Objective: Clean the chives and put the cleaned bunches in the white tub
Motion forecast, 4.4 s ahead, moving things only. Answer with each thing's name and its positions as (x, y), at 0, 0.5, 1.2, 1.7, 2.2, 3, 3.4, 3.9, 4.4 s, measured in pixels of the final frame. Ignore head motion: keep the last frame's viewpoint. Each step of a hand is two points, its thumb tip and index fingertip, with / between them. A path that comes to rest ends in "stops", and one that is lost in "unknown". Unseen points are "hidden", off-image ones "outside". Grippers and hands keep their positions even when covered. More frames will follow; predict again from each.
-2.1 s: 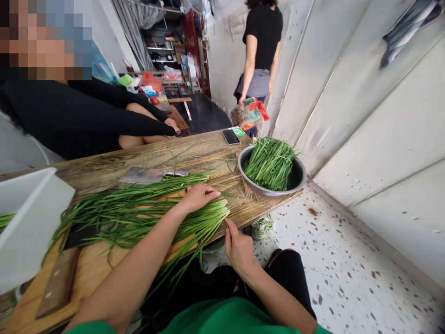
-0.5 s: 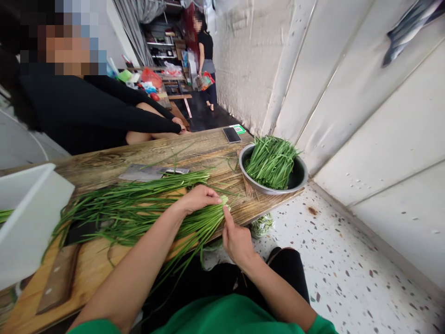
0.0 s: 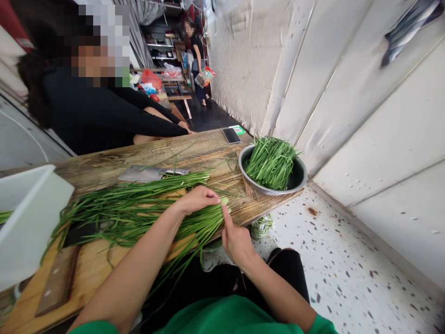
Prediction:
left hand: (221, 202)/(221, 206) (221, 203)/(220, 206) (213, 200)/(213, 202) (214, 207)/(209, 215) (213, 200)/(213, 199) (223, 199)/(223, 200) stops
right hand: (227, 229)/(225, 206) (226, 229)/(226, 205) (226, 222)/(223, 216) (222, 225)/(214, 230) (232, 234)/(227, 233) (234, 224)/(228, 219) stops

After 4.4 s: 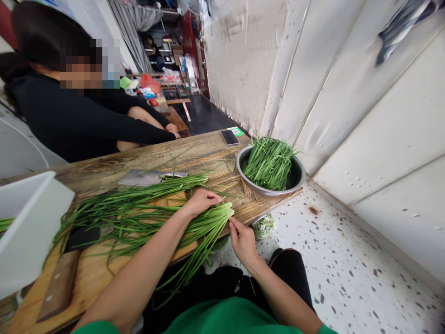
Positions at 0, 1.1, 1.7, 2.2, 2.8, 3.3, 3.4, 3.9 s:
left hand: (223, 201)/(223, 201) (214, 200)/(213, 200) (220, 201)/(221, 201) (221, 201)/(221, 200) (221, 201)/(221, 200) (211, 191)/(212, 189) (212, 194)/(214, 193) (220, 200)/(221, 200)

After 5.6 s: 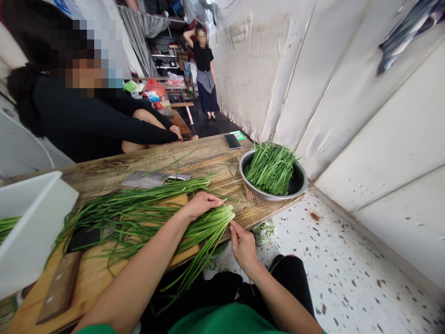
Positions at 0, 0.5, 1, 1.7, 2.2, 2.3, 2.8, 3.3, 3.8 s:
left hand: (223, 204)/(224, 205) (223, 206)/(225, 210) (217, 196)/(219, 196) (185, 186)/(187, 185) (182, 192)/(182, 193) (183, 190)/(183, 190) (220, 197)/(220, 198) (222, 203)/(223, 202) (223, 204)/(225, 203)

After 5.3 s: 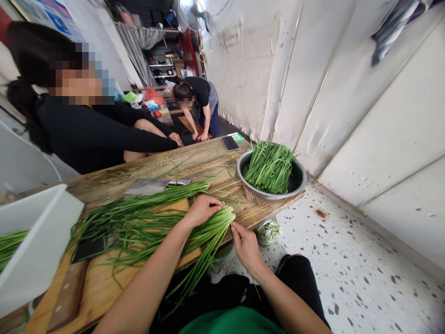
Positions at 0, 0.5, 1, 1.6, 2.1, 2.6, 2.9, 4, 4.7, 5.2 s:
left hand: (221, 207)/(224, 207) (222, 207)/(225, 209) (225, 209)/(226, 212) (203, 192)/(205, 190) (219, 201)/(221, 201) (223, 204)/(222, 204) (222, 204)/(222, 204) (223, 205)/(223, 205) (219, 203)/(222, 202) (224, 206)/(225, 208)
right hand: (234, 229)/(227, 223) (234, 229)/(226, 227) (233, 230)/(226, 231) (233, 227)/(226, 233) (233, 228)/(226, 226) (234, 228)/(226, 226) (233, 228)/(226, 225) (233, 228)/(226, 226) stops

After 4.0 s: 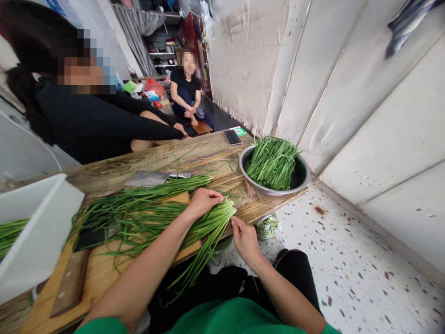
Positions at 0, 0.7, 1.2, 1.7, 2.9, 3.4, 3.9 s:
left hand: (224, 199)/(224, 199) (220, 197)/(223, 196) (225, 201)/(226, 202) (206, 182)/(206, 183) (183, 192)/(180, 197) (221, 195)/(222, 195) (223, 195)/(223, 198)

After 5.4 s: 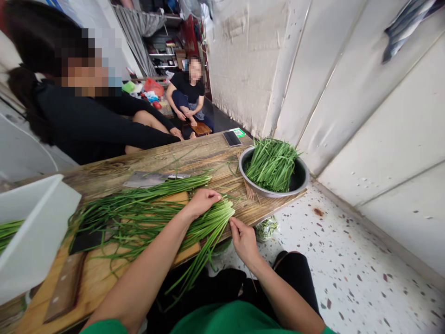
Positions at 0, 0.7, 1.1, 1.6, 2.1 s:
left hand: (222, 198)/(223, 201) (222, 200)/(223, 203) (223, 199)/(223, 203) (224, 202)/(224, 208) (226, 204)/(225, 210)

